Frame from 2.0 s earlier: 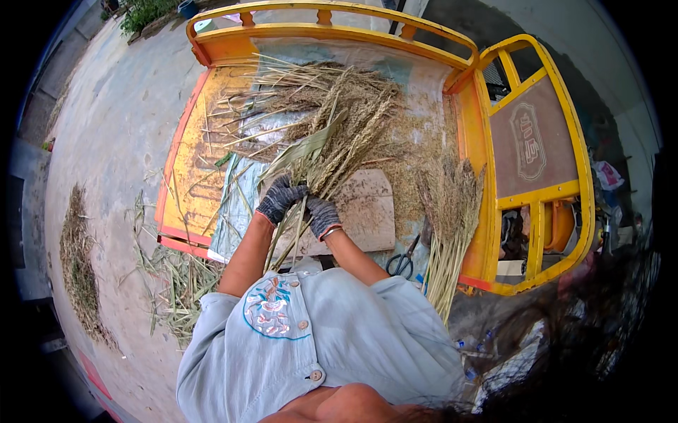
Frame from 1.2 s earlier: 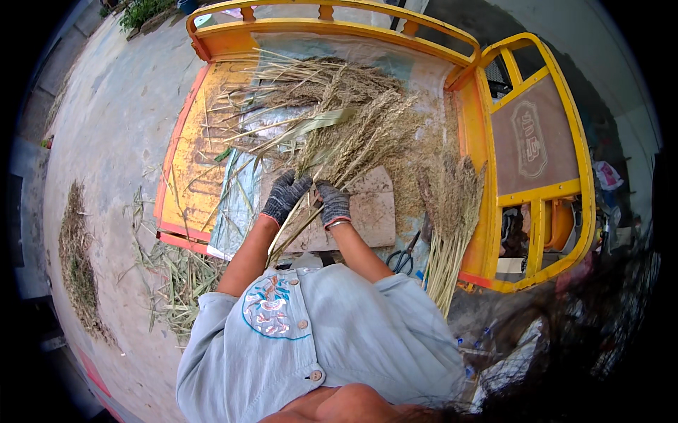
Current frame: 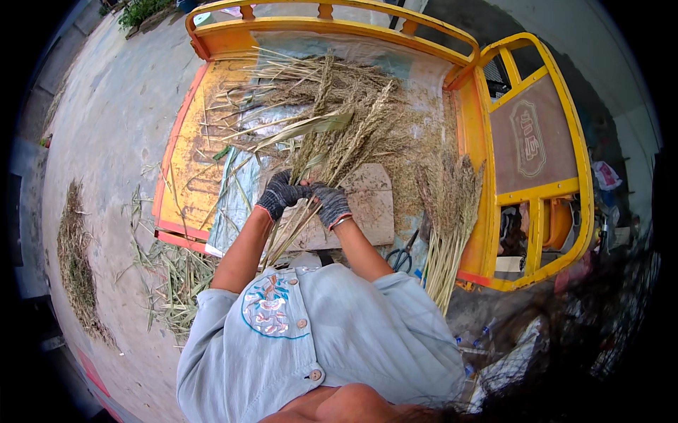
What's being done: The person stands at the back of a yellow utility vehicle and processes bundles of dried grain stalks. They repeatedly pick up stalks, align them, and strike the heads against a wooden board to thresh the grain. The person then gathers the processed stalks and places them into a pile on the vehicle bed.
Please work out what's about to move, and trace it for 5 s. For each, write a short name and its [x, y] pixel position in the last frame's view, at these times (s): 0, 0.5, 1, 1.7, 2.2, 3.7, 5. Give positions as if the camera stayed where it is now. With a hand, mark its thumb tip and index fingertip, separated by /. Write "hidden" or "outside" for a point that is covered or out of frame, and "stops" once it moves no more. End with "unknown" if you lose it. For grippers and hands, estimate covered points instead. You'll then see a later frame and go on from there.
bunch of dried grain stalks with green leaves: [328, 164] [335, 166] [336, 160] [333, 158] [335, 161] [373, 178] [337, 154]
left hand: [313, 191]/[308, 180] [303, 173]/[308, 174] [306, 178]/[304, 178] [301, 184]/[301, 187] [311, 187]/[306, 183] [238, 214]/[234, 206] [310, 174]/[311, 182]
right hand: [311, 182]/[306, 183] [324, 180]/[323, 187] [333, 169]/[330, 178] [323, 173]/[327, 181] [326, 168]/[322, 170] [377, 163]/[376, 170] [318, 171]/[320, 180]

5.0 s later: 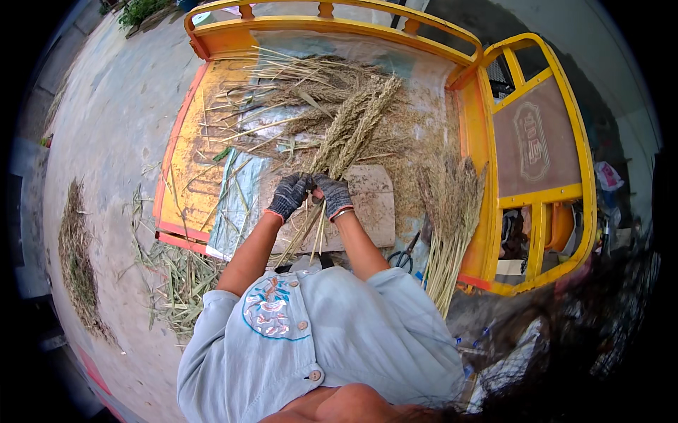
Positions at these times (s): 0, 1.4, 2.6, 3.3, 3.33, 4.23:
bunch of dried grain stalks with green leaves: [337, 157] [390, 163] [445, 232] [446, 227] [451, 227] [457, 227]
left hand: [310, 177]/[310, 186] [286, 241]/[280, 234] [261, 266]/[258, 261] [255, 266]/[255, 266] [256, 265]/[257, 266] [263, 261]/[262, 260]
right hand: [318, 174]/[320, 183] [393, 148]/[389, 154] [439, 244]/[440, 255] [445, 245]/[458, 250] [447, 244]/[459, 250] [461, 246]/[466, 249]

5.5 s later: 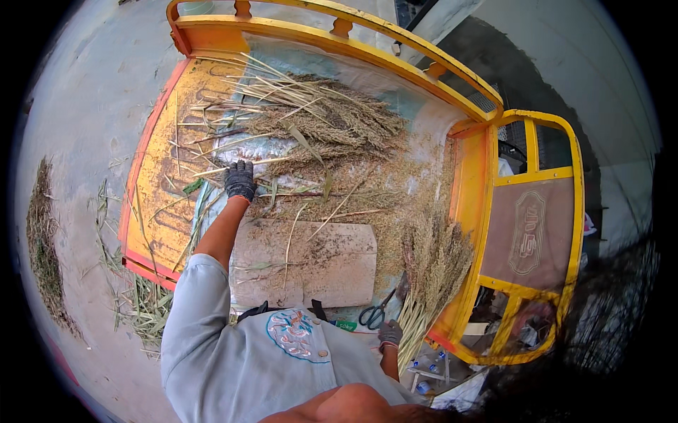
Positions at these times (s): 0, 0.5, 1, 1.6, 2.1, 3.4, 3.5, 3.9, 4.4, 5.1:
bunch of pale stalks with bushy seed heads: [291, 158] [299, 180] [337, 236] [314, 253] [350, 261] [342, 258] [343, 259] [338, 257] [332, 255] [337, 261]
thin stalks with dark brown seed heads: hidden hidden hidden hidden hidden [238, 138] [243, 138] [235, 167] [265, 206] [274, 178]
long curved pale green leaf: [306, 145] [330, 172] [354, 246] [352, 245] hidden [389, 265] stops
left hand: [251, 179]/[248, 166] [261, 202]/[257, 200] [279, 279]/[274, 267] [281, 294]/[284, 292] [232, 241]/[229, 239] [196, 145]/[198, 139] [199, 146]/[198, 146] [198, 193]/[198, 186] [247, 256]/[247, 260] [252, 197]/[250, 189]
right hand: [382, 324]/[384, 325] [342, 291]/[346, 289] [301, 251]/[298, 256] [279, 278]/[275, 279] [330, 261]/[325, 265] [320, 269]/[318, 274] [319, 269]/[317, 275] [316, 264]/[314, 269] [311, 255]/[306, 258] [312, 268]/[308, 272]

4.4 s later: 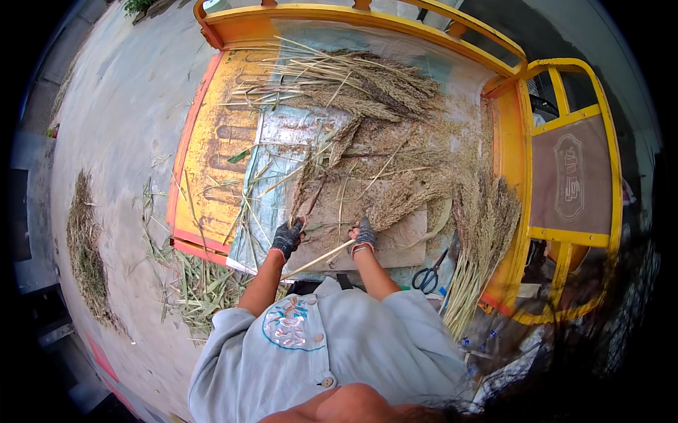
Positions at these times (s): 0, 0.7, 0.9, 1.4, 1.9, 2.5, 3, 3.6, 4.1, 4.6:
bunch of pale stalks with bushy seed heads: [383, 215] [389, 226] [390, 225] [391, 225] [385, 216] [389, 181] [380, 177] [405, 188] [418, 181] [404, 178]
thin stalks with dark brown seed heads: [315, 169] [321, 147] [323, 146] [330, 132] [332, 159] [355, 166] [354, 167] [347, 180] [335, 212] [298, 181]
left hand: [300, 219]/[300, 224] [301, 167]/[298, 160] [302, 160]/[296, 158] [320, 149]/[311, 146] [335, 193]/[336, 191] [360, 200]/[364, 199] [354, 202]/[362, 196] [357, 216]/[353, 211] [325, 254]/[319, 254] [297, 224]/[299, 215]
right hand: [364, 218]/[359, 222] [366, 234]/[361, 240] [365, 234]/[360, 240] [365, 235]/[361, 243] [363, 225]/[359, 230] [353, 214]/[349, 219] [352, 217]/[350, 224] [369, 206]/[366, 217] [396, 192]/[396, 198] [373, 193]/[371, 202]

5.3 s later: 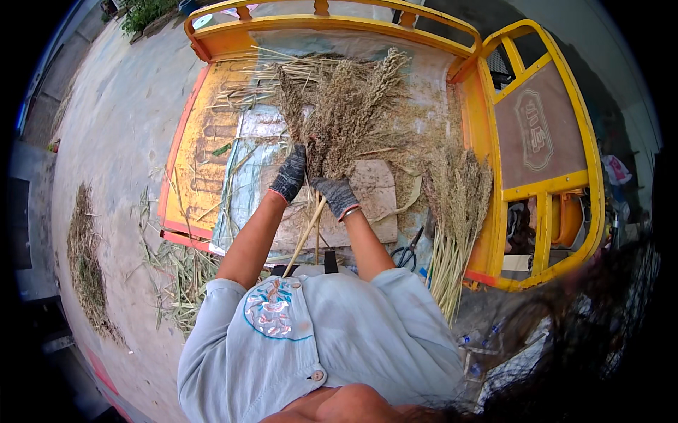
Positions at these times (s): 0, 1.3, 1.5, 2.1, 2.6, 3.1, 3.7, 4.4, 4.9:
bunch of pale stalks with bushy seed heads: [337, 148] [345, 138] [369, 130] [404, 139] [445, 141] [420, 216] [421, 208] [407, 205] [410, 194]
thin stalks with dark brown seed heads: [293, 118] [331, 111] [359, 102] [404, 118] hidden hidden hidden hidden hidden
long curved pale green leaf: [414, 194] [414, 194] [414, 194] [414, 194] [414, 194] [414, 194] [393, 203] hidden hidden
left hand: [303, 150]/[310, 143] [333, 199]/[327, 178] [326, 216]/[326, 209] [304, 237]/[298, 231] [284, 263]/[279, 260] [275, 267]/[270, 267] [367, 229]/[365, 218] [238, 258]/[234, 259] [301, 160]/[294, 159]
right hand: [310, 188]/[308, 176] [314, 169]/[316, 174] [350, 144]/[351, 153] [388, 142]/[382, 147] [436, 152]/[431, 162] [418, 230]/[422, 230] [409, 227]/[420, 230] [398, 232]/[407, 233] [386, 195]/[394, 196]

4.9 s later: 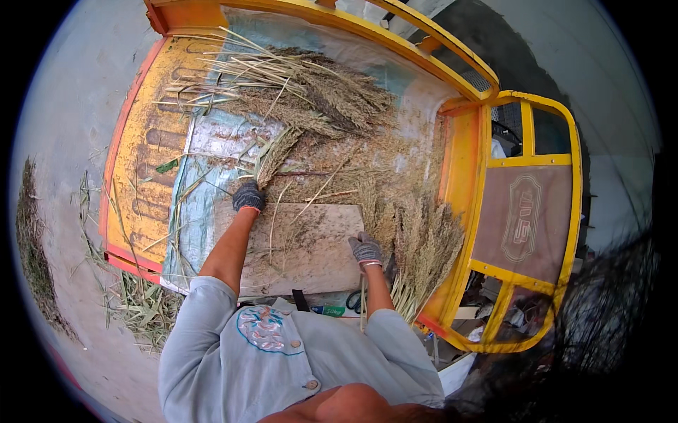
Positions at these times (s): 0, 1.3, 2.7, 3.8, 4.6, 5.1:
reddish grain stalks with a long leaf: [262, 171] [328, 189] [270, 247] [339, 244] [246, 241] [266, 228]
left hand: [262, 190]/[253, 186] [306, 236]/[286, 228] [256, 301]/[253, 299] [161, 288]/[157, 290] [235, 297]/[237, 294] [255, 284]/[249, 278]
right hand: [351, 239]/[358, 236] [315, 213]/[313, 225] [283, 258]/[277, 261] [327, 254]/[327, 253] [242, 268]/[244, 263] [252, 262]/[254, 263]

